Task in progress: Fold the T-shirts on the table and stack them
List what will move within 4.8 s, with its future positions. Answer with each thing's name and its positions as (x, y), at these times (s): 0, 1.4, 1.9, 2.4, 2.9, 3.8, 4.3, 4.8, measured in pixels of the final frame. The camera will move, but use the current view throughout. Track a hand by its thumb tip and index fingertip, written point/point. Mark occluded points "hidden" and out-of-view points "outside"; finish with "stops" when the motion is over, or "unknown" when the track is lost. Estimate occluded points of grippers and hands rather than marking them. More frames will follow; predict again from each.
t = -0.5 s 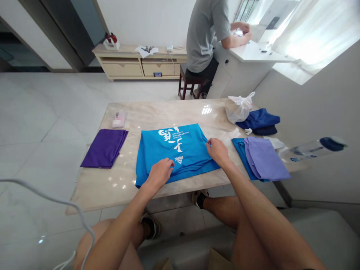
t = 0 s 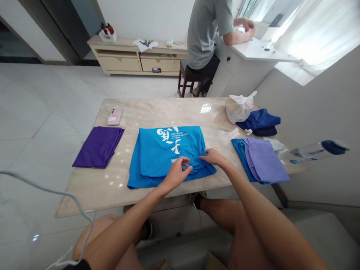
bright blue T-shirt with white print: (170, 155) (160, 163) (155, 165) (159, 164) (158, 168) (160, 161) (161, 170) (161, 173)
left hand: (192, 168)/(191, 163) (164, 174)/(164, 176) (127, 170)/(123, 177) (143, 171)/(140, 165) (137, 183)/(134, 184) (148, 169)/(152, 157) (143, 165)/(143, 164) (153, 162)/(149, 160)
right hand: (200, 158)/(204, 159) (173, 132)/(175, 138) (162, 139)/(162, 143) (169, 147)/(167, 144) (153, 138)/(156, 136) (169, 167)/(166, 159) (178, 164)/(177, 163) (168, 159)/(173, 165)

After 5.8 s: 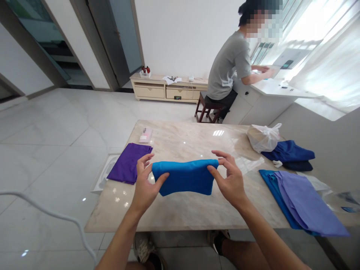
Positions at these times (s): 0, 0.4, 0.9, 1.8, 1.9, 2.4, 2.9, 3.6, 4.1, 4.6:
bright blue T-shirt with white print: (185, 176) (180, 192) (179, 176) (195, 181) (199, 177) (196, 179) (206, 175) (160, 126) (131, 159) (131, 159)
left hand: (166, 171)/(162, 167) (171, 165)/(163, 173) (163, 158)/(153, 169) (172, 159)/(187, 164) (187, 166)/(190, 167) (185, 169)/(184, 164) (175, 174)/(172, 175) (97, 173)/(92, 177) (89, 177)/(85, 182) (141, 164)/(138, 167)
right hand: (210, 165)/(212, 169) (186, 182)/(188, 169) (189, 173)/(187, 162) (214, 155)/(210, 164) (215, 155)/(215, 165) (207, 164)/(205, 166) (205, 165)/(213, 176) (149, 119)/(153, 125) (128, 159)/(129, 161) (214, 168)/(213, 172)

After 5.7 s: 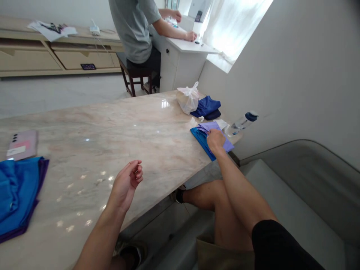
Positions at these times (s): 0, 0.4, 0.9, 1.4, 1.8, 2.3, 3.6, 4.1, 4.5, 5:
lavender T-shirt with colorful print: (217, 135) (128, 150) (81, 180) (67, 205) (77, 202) (100, 198) (111, 192) (78, 161) (130, 177) (119, 178)
left hand: (141, 163)/(140, 164) (118, 162)/(119, 159) (98, 161)/(107, 168) (86, 177)/(95, 181) (87, 177)/(101, 181) (109, 175)/(117, 184) (73, 195)/(104, 182) (19, 192)/(42, 183) (100, 189)/(102, 191) (109, 183)/(97, 173)
right hand: (209, 132)/(209, 133) (143, 139)/(140, 139) (105, 166)/(98, 166) (90, 168)/(82, 171) (88, 180)/(81, 182) (116, 181)/(119, 186) (144, 167)/(129, 162) (154, 132)/(150, 125) (159, 158)/(160, 157) (144, 182)/(142, 182)

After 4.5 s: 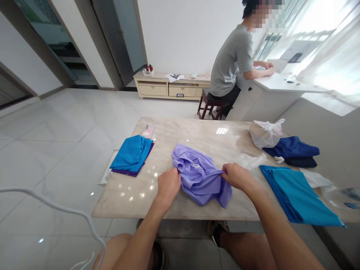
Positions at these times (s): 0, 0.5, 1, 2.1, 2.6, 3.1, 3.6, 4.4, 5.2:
lavender T-shirt with colorful print: (200, 175) (193, 172) (192, 174) (183, 184) (178, 181) (199, 180) (197, 181) (196, 194) (187, 190)
left hand: (178, 173)/(176, 175) (183, 172)/(178, 161) (180, 181)/(182, 175) (169, 177)/(167, 167) (163, 178)/(159, 167) (173, 178)/(172, 172) (179, 183)/(178, 176) (177, 172)/(179, 165) (179, 163)/(180, 148)
right hand: (224, 174)/(223, 175) (207, 187)/(203, 186) unknown

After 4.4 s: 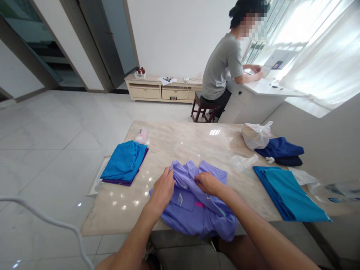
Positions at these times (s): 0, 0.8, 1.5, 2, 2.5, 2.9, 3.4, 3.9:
lavender T-shirt with colorful print: (194, 201) (185, 198) (186, 193) (190, 210) (190, 197) (192, 201) (187, 192) (187, 193)
left hand: (173, 179)/(176, 171) (176, 171)/(177, 155) (163, 166)/(162, 155) (171, 215)/(172, 209) (154, 162)/(156, 162) (177, 178)/(170, 183) (154, 156)/(156, 155) (158, 159)/(158, 164)
right hand: (198, 184)/(194, 183) (192, 182)/(188, 172) (214, 159)/(211, 164) (209, 200)/(207, 194) (222, 159)/(217, 161) (215, 159)/(214, 163) (217, 152)/(219, 162) (215, 153)/(217, 159)

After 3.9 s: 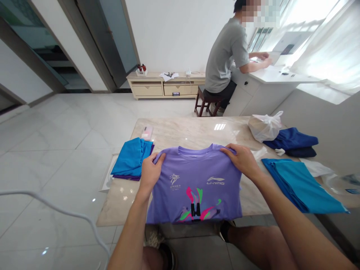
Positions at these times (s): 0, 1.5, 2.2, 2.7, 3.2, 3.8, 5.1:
lavender T-shirt with colorful print: (195, 186) (200, 189) (201, 175) (204, 174) (198, 175) (200, 172) (199, 172)
left hand: (165, 154)/(164, 159) (180, 162)/(178, 153) (182, 137)/(179, 131) (188, 170)/(184, 159) (180, 173)/(172, 160) (189, 184)/(189, 171) (178, 187)/(173, 175)
right hand: (221, 146)/(224, 152) (209, 155)/(210, 147) (204, 131)/(206, 124) (217, 163)/(215, 154) (208, 167)/(213, 157) (212, 166)/(211, 159) unknown

